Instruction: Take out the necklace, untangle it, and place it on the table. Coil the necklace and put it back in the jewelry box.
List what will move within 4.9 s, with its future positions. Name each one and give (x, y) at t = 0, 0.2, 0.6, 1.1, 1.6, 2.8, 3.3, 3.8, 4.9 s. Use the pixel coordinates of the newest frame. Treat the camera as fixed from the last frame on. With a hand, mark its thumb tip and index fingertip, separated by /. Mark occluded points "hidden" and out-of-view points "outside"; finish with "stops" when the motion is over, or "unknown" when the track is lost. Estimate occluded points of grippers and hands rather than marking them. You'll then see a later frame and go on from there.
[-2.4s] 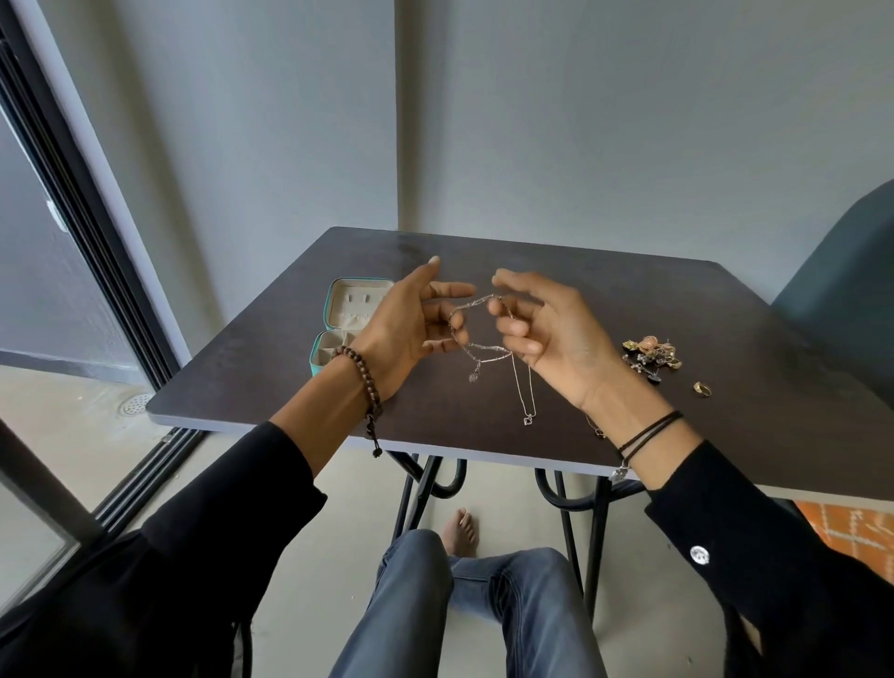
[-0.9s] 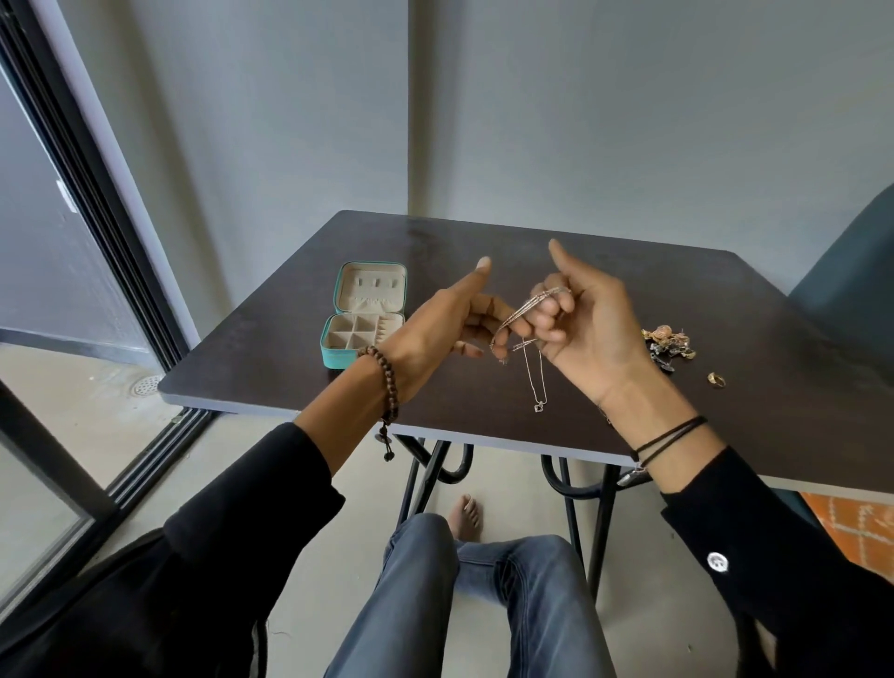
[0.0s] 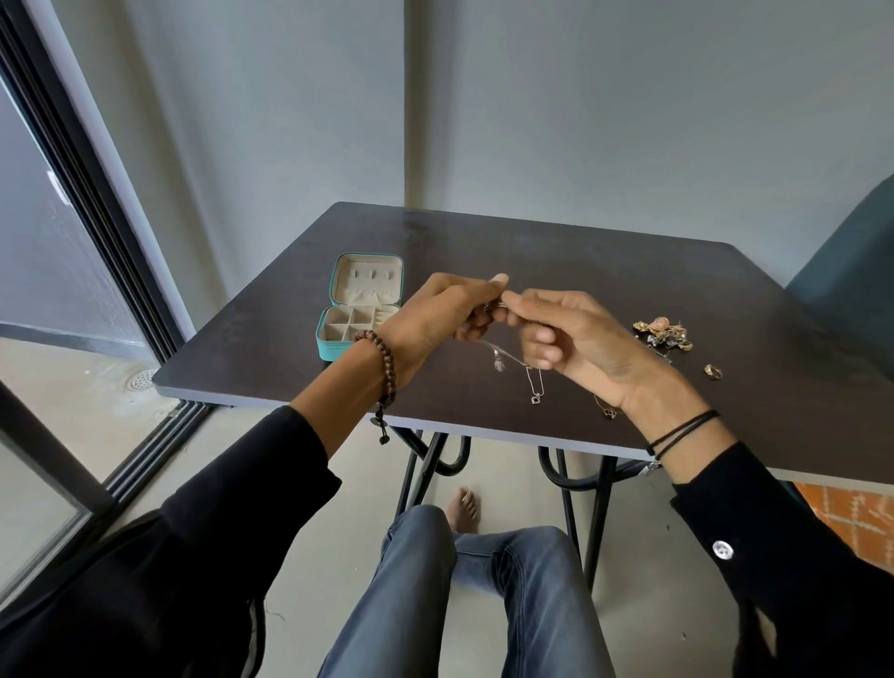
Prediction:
teal jewelry box: (360, 309) (360, 309) (360, 309) (360, 309) (371, 313) (433, 338) stops
thick silver necklace with drop pendant: (499, 340) (495, 339) (461, 325) (433, 285) (421, 287) (418, 303) (419, 313) stops
left hand: (507, 276)/(505, 323) (506, 285)/(494, 329) (460, 265)/(467, 311) (332, 264)/(334, 277) (350, 276)/(356, 294) (404, 293)/(411, 297) (403, 297)/(409, 298) stops
right hand: (509, 301)/(511, 327) (509, 310)/(504, 329) (473, 285)/(465, 307) (427, 239)/(422, 253) (418, 238)/(413, 249) (418, 263)/(415, 284) (419, 276)/(419, 275) (438, 283)/(430, 277) (431, 287)/(429, 284)

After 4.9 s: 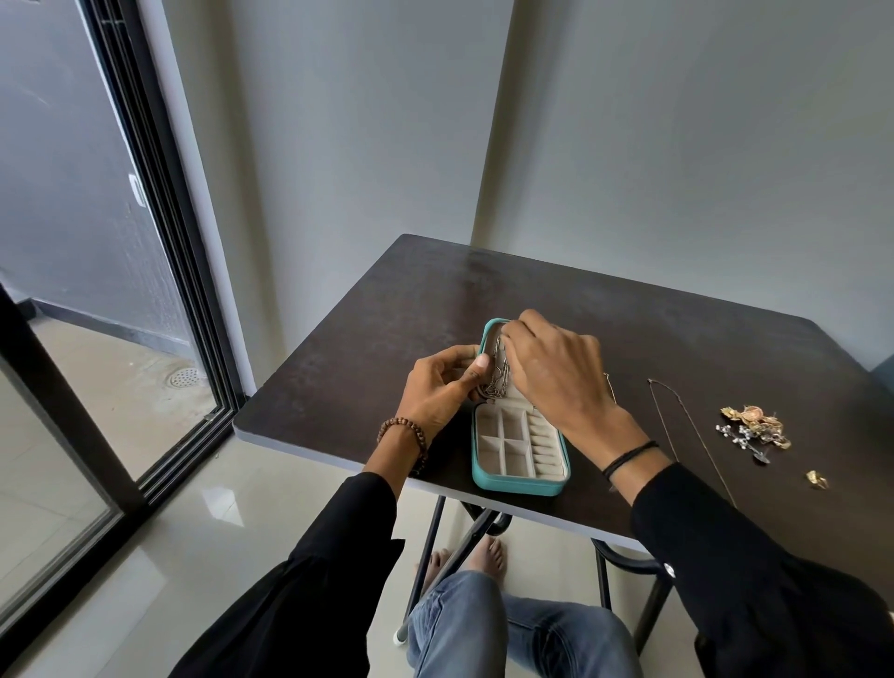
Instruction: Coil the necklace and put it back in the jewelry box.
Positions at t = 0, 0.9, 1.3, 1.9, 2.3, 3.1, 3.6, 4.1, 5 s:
teal jewelry box: (517, 410) (512, 408) (510, 405) (498, 397) (496, 399) (508, 402) stops
thin silver necklace with square pendant: (610, 389) (610, 389) (610, 389) (610, 389) (610, 389) (617, 434) (621, 441) (657, 433) (708, 382)
left hand: (487, 358)/(489, 353) (484, 357)/(484, 349) (483, 355)/(483, 347) (461, 349)/(464, 350) (465, 349)/(460, 345) (601, 364)/(595, 356) (606, 364)/(592, 360) (658, 337)/(638, 347) (673, 286)/(649, 260)
right hand: (519, 352)/(519, 349) (508, 358)/(498, 327) (493, 367)/(490, 350) (511, 404)/(512, 401) (519, 402)/(518, 401) (599, 371)/(603, 371) (618, 383)/(617, 371) (663, 354)/(664, 344) (685, 355)/(670, 351)

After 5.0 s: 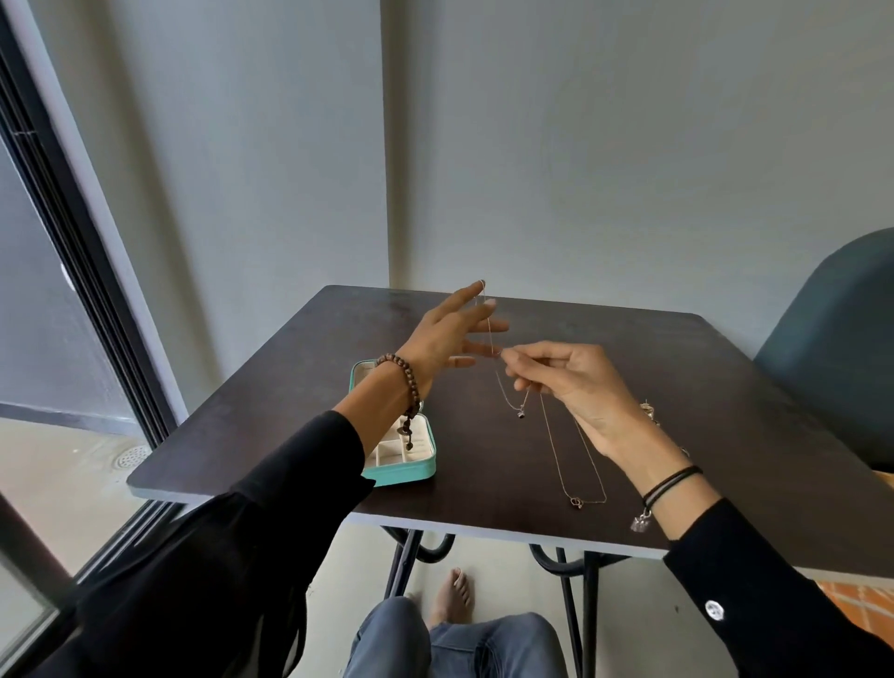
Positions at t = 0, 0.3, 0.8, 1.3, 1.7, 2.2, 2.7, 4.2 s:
thin silver necklace with square pendant: (507, 377) (505, 380) (509, 394) (505, 399) (494, 379) (468, 399) (410, 387) (391, 378)
left hand: (496, 302)/(487, 284) (497, 301)/(517, 355) (490, 305)/(516, 355) (481, 308)/(508, 342) (469, 324)/(496, 371) (452, 327)/(462, 378) (400, 335)/(411, 376) (358, 384)/(354, 379)
right hand: (511, 359)/(504, 358) (517, 333)/(511, 335) (520, 343)/(518, 347) (508, 359)/(502, 381) (521, 344)/(522, 357) (487, 365)/(476, 382) (432, 354)/(424, 365) (403, 339)/(392, 356)

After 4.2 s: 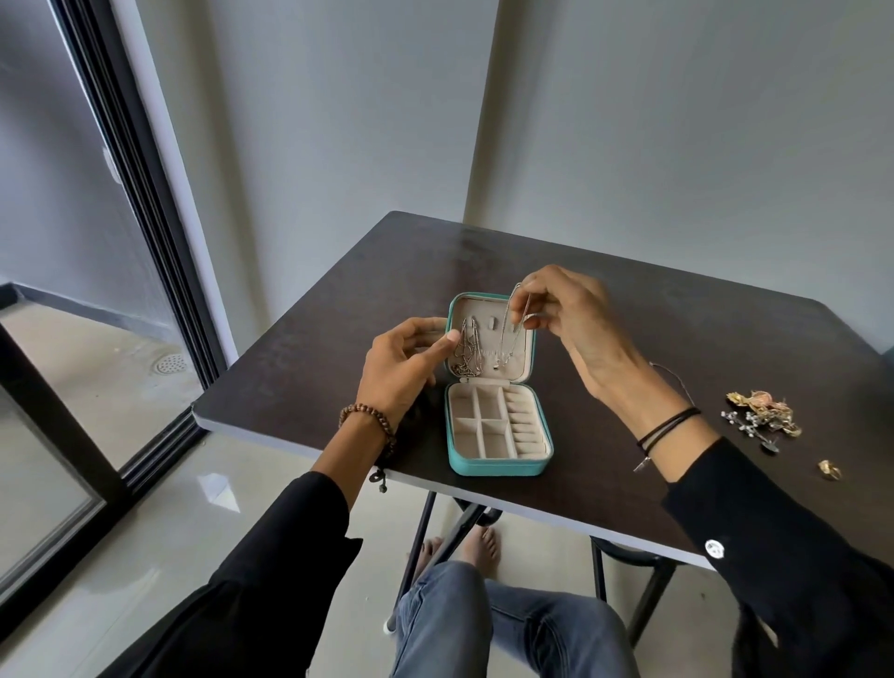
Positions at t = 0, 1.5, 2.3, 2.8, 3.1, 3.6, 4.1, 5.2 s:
teal jewelry box: (496, 387) (495, 386) (489, 382) (490, 384) (491, 384) (499, 388) (530, 392) (530, 392)
thin silver necklace with square pendant: (510, 333) (498, 347) (491, 343) (488, 346) (487, 354) stops
thin gold necklace with pendant: (672, 380) (672, 380) (672, 380) (672, 380) (672, 380) (672, 380) (763, 455) (820, 472)
left hand: (457, 332)/(448, 325) (458, 334)/(451, 321) (456, 332)/(450, 317) (455, 333)/(450, 317) (453, 333)/(448, 326) (492, 327)/(493, 316) (641, 355)/(645, 350) (669, 365)/(645, 353)
right hand: (528, 286)/(515, 305) (499, 320)/(501, 319) (504, 301)/(512, 302) (509, 331)/(500, 320) (509, 361)/(504, 352) (534, 371)/(530, 363) (659, 364)/(655, 359) (692, 356)/(701, 361)

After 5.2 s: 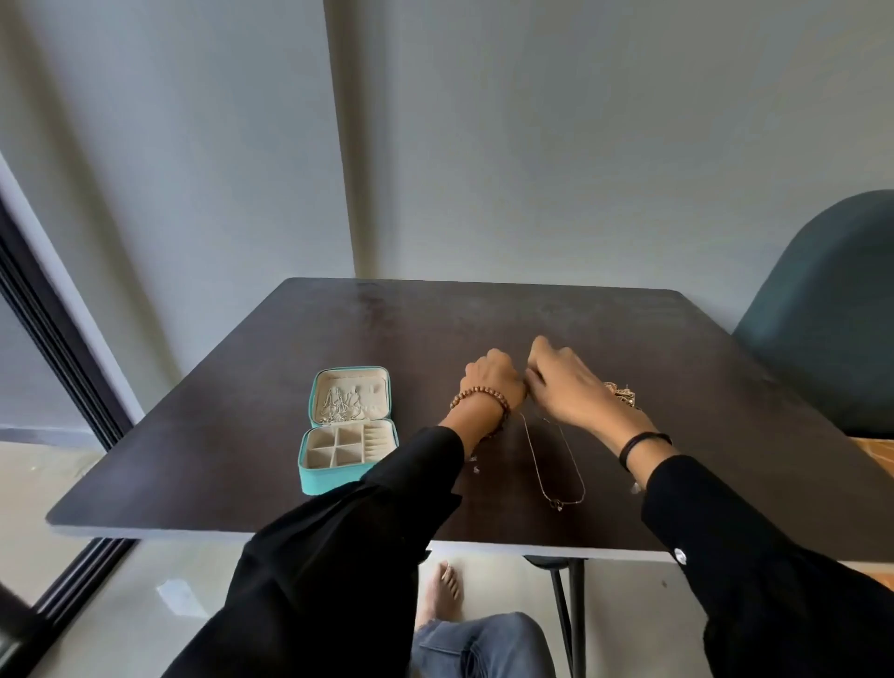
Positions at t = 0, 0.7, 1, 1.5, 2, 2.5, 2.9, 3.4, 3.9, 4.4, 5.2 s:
thin gold necklace with pendant: (553, 459) (508, 430) (489, 388) (485, 379) (530, 383) (504, 376) (507, 384) (499, 384) (473, 382) (380, 385) (342, 387)
left hand: (516, 379)/(500, 372) (492, 302)/(501, 350) (486, 239)/(516, 263) (477, 242)/(497, 240) (506, 275)/(530, 312) (507, 282)/(536, 331) (481, 290)/(509, 328) (465, 293)/(497, 324) (445, 327)/(478, 363) (355, 341)/(377, 359) (323, 386)/(316, 385)
right hand: (531, 368)/(537, 370) (547, 337)/(548, 330) (526, 362)/(528, 351) (512, 389)/(516, 384) (520, 311)/(526, 305) (538, 322)/(521, 328) (516, 316)/(542, 361) (510, 335)/(502, 366) (490, 325)/(482, 340) (390, 319)/(387, 340) (356, 329)/(356, 346)

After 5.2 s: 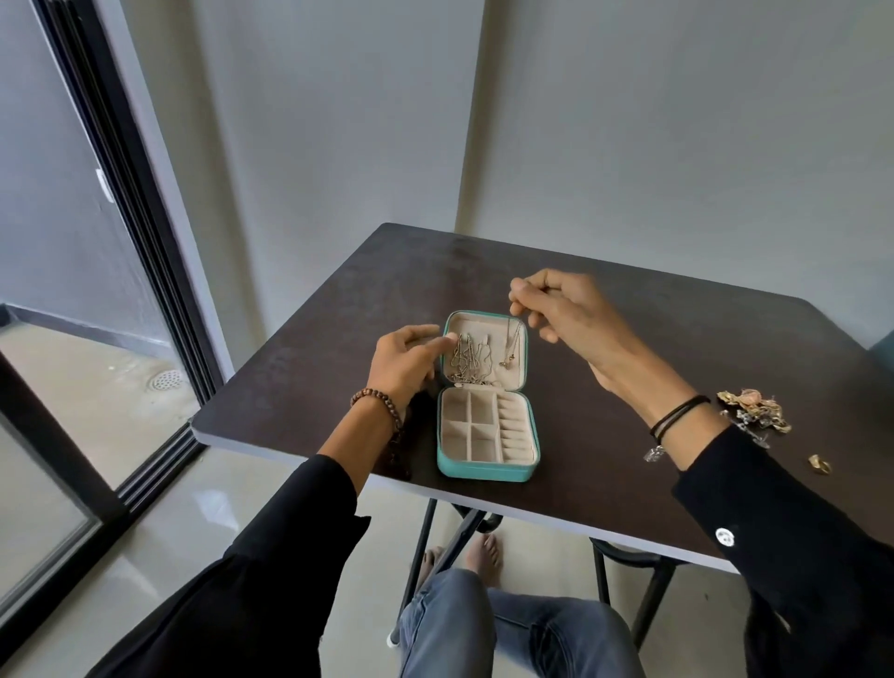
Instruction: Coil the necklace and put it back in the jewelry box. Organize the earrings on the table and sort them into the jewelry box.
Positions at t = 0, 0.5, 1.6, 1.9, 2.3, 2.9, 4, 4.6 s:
teal jewelry box: (486, 396) (488, 392) (489, 392) (487, 390) (479, 391) (479, 389) (467, 384) (467, 384)
thin gold necklace with pendant: (511, 341) (519, 342) (509, 355) (509, 354) (500, 356) (500, 358) hidden (550, 375)
left hand: (453, 338)/(439, 336) (452, 336)/(445, 325) (452, 337)/(445, 322) (451, 336)/(443, 320) (444, 335)/(437, 320) (441, 334)/(434, 324) (585, 358)/(585, 347) (757, 465)/(760, 449)
right hand: (513, 283)/(509, 301) (527, 283)/(526, 306) (516, 324)/(520, 320) (517, 313)/(524, 314) (519, 344)/(518, 343) (510, 377)/(500, 368) (607, 386)/(604, 380) (777, 465)/(793, 437)

